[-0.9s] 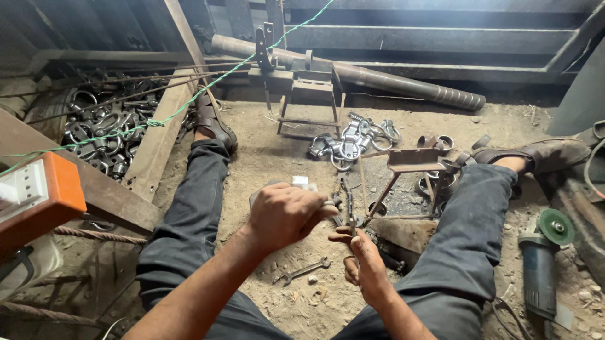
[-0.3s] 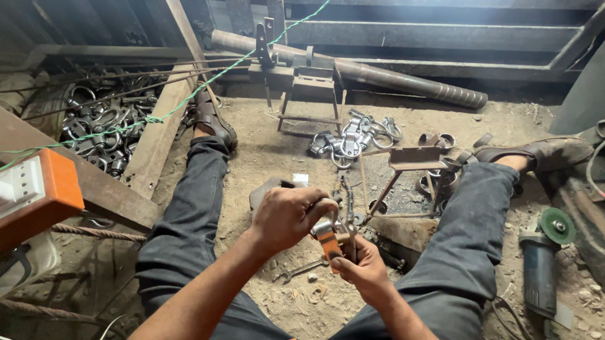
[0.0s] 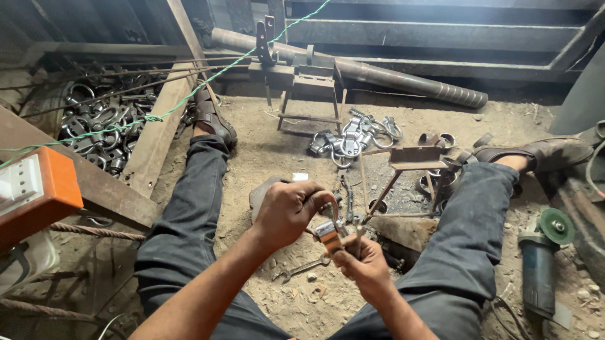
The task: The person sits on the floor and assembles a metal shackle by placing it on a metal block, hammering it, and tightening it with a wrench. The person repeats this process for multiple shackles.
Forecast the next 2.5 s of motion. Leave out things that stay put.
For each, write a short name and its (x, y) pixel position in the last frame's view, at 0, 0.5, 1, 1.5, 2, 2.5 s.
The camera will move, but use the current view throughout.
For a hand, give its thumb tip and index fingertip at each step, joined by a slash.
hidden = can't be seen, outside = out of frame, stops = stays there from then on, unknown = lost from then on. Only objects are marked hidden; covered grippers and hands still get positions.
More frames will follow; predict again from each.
steel shackle with shiny strap fitting: (328, 229) (324, 229) (312, 251) (321, 244) (318, 241) (311, 233)
left hand: (330, 195)/(329, 197) (320, 198)/(322, 199) (313, 208)/(315, 222) (310, 206)/(314, 213) (313, 208)/(310, 209) (307, 199)/(301, 205)

